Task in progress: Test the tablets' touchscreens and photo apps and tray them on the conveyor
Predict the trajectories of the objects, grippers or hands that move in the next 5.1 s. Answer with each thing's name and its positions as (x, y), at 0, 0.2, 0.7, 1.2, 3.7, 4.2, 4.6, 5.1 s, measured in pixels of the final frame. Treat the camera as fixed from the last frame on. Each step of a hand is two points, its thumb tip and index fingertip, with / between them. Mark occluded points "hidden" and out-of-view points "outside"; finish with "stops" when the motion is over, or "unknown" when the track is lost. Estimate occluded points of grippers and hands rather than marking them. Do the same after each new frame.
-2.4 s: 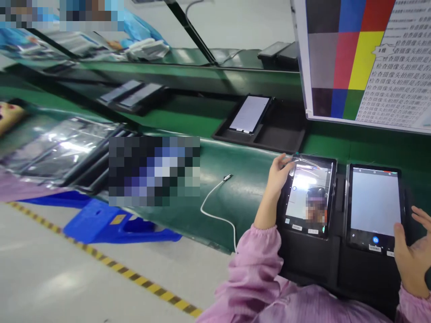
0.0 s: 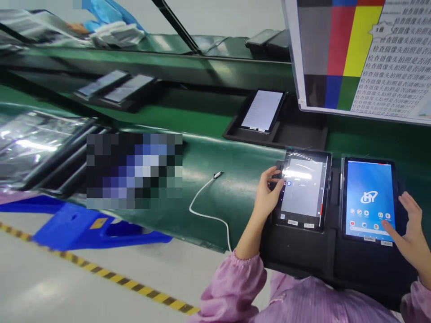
black tablet with purple-blue wallpaper: (304, 188) (304, 188) (300, 189) (293, 212) outside stops
black tablet with blue wallpaper: (370, 200) (370, 200) (366, 198) (372, 217) outside stops
black foam tray: (333, 229) (333, 229) (332, 225) (331, 235) outside stops
black foam tray: (279, 122) (279, 122) (279, 122) (279, 122) (279, 122) (279, 122) (335, 135) (351, 187)
black tablet with white screen: (263, 110) (263, 110) (263, 110) (263, 110) (263, 110) (263, 110) (301, 120) (312, 157)
left hand: (281, 180)/(276, 168) (278, 165)/(278, 158) (281, 153)/(288, 155) (276, 175)/(282, 171) (423, 135)/(417, 126) (341, 161)/(341, 151) (332, 150)/(330, 146) (342, 216)/(348, 214)
right hand: (381, 222)/(402, 196) (388, 207)/(403, 186) (387, 163)/(386, 163) (415, 190)/(402, 191) outside outside outside outside

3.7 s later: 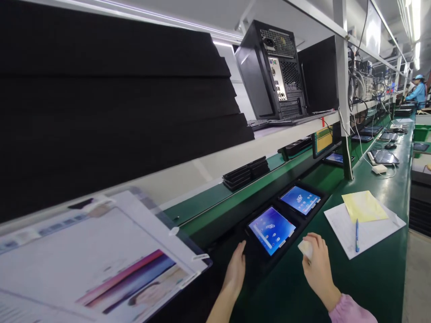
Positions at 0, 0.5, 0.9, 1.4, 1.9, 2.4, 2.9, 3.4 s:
black foam tray: (212, 265) (212, 265) outside outside outside outside stops
small pale yellow wiping cloth: (306, 249) (313, 252) (317, 253) (316, 259) (320, 264) stops
left hand: (257, 238)/(254, 232) outside outside outside outside outside outside outside
right hand: (312, 258)/(302, 241) (315, 258)/(308, 248) (314, 255)/(311, 247) (312, 260)/(309, 255) outside outside outside outside

